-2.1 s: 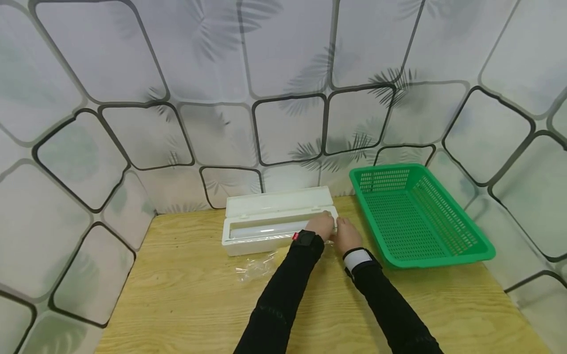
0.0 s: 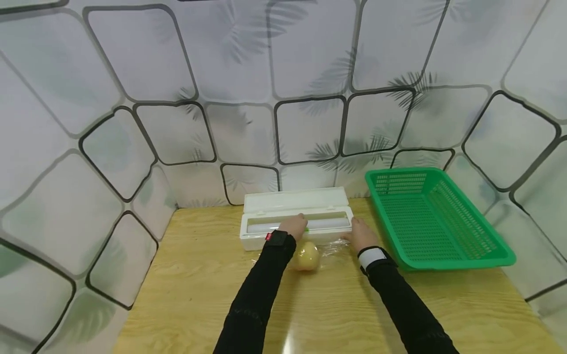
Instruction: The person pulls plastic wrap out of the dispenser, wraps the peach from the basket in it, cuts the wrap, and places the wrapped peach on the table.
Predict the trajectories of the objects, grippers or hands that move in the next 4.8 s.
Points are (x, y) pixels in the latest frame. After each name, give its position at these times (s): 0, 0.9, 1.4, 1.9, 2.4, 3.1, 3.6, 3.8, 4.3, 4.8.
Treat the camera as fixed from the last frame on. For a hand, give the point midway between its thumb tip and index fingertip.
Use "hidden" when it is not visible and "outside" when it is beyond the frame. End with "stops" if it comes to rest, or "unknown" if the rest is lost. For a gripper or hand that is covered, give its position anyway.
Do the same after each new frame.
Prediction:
clear plastic wrap sheet: (313, 253) (313, 253) (313, 253) (313, 253) (313, 253) (313, 253) (313, 253) (301, 251) stops
small green slide cutter: hidden (275, 229) (267, 232) (263, 231) (252, 233) (246, 233) stops
left hand: (303, 229) (272, 233) (264, 234) (263, 233) (250, 234) (245, 233) (271, 230) (294, 238) (296, 240) (297, 250)
right hand: (346, 229) (346, 228) (346, 228) (346, 231) (347, 230) (347, 229) (334, 223) (311, 231) (306, 237) (305, 245)

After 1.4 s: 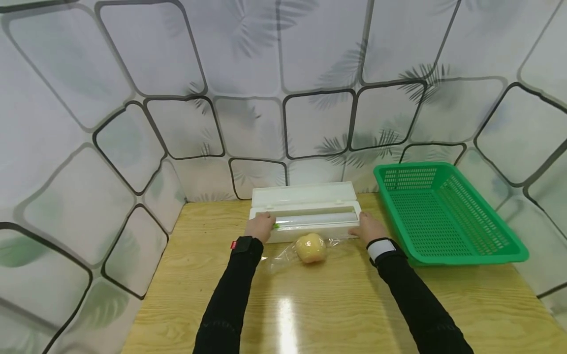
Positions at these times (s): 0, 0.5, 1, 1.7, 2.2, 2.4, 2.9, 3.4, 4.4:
yellow-pink peach: (310, 248) (310, 248) (310, 248) (310, 248) (310, 248) (310, 248) (310, 248) (311, 250) (310, 270)
clear plastic wrap sheet: (311, 247) (311, 247) (311, 247) (311, 247) (311, 247) (310, 245) (310, 244) (311, 246) (305, 269)
small green slide cutter: (275, 226) (271, 226) (261, 227) (253, 227) stops
left hand: (272, 228) (271, 227) (258, 229) (253, 227) (279, 225) (301, 233) (304, 235) (305, 244) (312, 277)
right hand: (354, 224) (354, 226) (355, 226) (354, 224) (342, 218) (319, 226) (313, 232) (313, 240) (309, 263)

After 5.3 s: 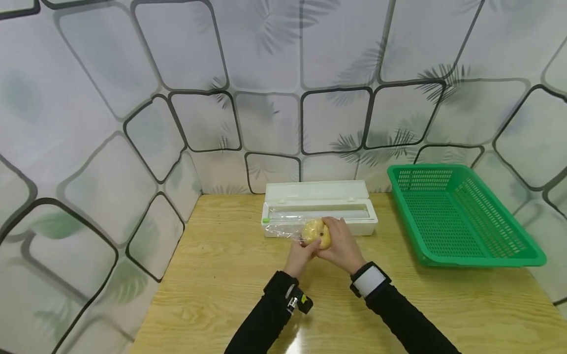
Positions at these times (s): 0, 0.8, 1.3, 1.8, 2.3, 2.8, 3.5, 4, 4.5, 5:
yellow-pink peach: (316, 235) (294, 225) (294, 227) (298, 230) (304, 232) (311, 232) (310, 233) (316, 238) (320, 236) (323, 235)
clear plastic wrap sheet: (304, 230) (297, 224) (297, 226) (297, 228) (297, 230) (299, 230) (300, 230) (307, 233) (320, 225) (335, 233)
left hand: (318, 234) (290, 224) (291, 227) (297, 228) (305, 232) (312, 232) (314, 234) (316, 239) (314, 236) (318, 229)
right hand: (317, 234) (341, 231) (339, 229) (338, 233) (328, 235) (322, 239) stops

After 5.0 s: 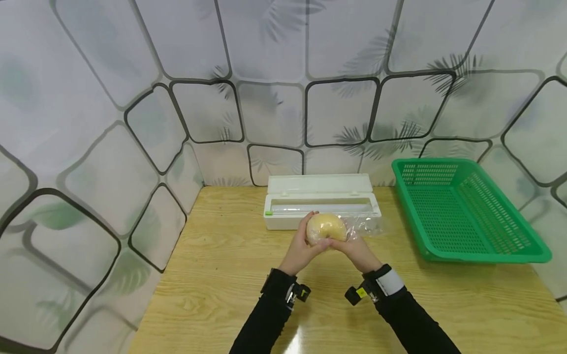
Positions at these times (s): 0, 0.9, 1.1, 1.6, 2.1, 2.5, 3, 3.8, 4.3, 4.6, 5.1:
left hand: (321, 223) (328, 226) (322, 221) (319, 219) (310, 215) (318, 226) (316, 231) (315, 223) (310, 216) (313, 216) (317, 221)

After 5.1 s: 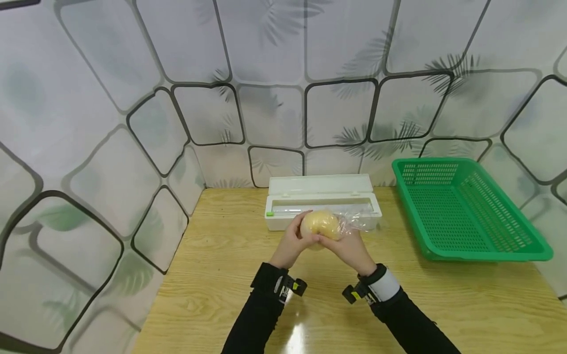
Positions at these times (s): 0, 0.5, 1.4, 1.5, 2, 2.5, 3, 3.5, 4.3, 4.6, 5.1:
yellow-pink peach: (320, 229) (311, 231) (306, 229) (306, 228) (314, 222) (315, 224) (321, 230) (323, 233) (325, 238) (323, 240) (321, 241)
clear plastic wrap sheet: (333, 226) (329, 228) (318, 228) (316, 227) (317, 222) (318, 224) (323, 230) (324, 232) (325, 237) (323, 239) (319, 240)
left hand: (317, 220) (309, 223) (303, 222) (304, 221) (309, 216) (309, 217) (317, 224) (320, 226) (325, 233) stops
right hand: (319, 224) (355, 216) (349, 230) (343, 231) (319, 231) (322, 230) (330, 219) (329, 222) (324, 230) (324, 231) (321, 237)

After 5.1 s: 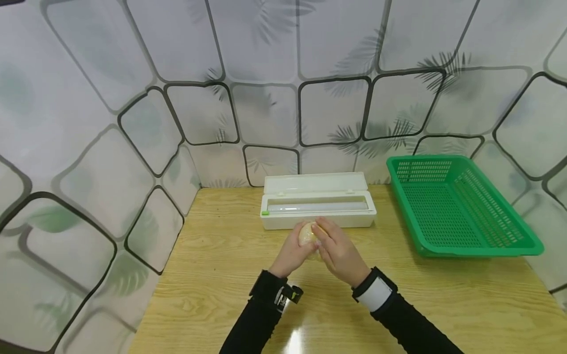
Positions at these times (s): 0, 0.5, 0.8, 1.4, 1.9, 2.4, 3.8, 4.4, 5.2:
yellow-pink peach: (315, 239) (318, 239) (318, 242) (323, 247) (323, 249) (322, 250) (320, 237) (321, 232) (316, 247)
clear plastic wrap sheet: (313, 238) (318, 238) (318, 241) (323, 246) (324, 249) (323, 250) (320, 237) (321, 232) (316, 247)
left hand: (316, 233) (317, 233) (321, 233) (324, 236) (325, 237) (325, 239) (317, 226) (313, 222) (310, 224)
right hand: (315, 235) (319, 229) (317, 236) (319, 237) (320, 237) (318, 237) (324, 229) (328, 219) (323, 235)

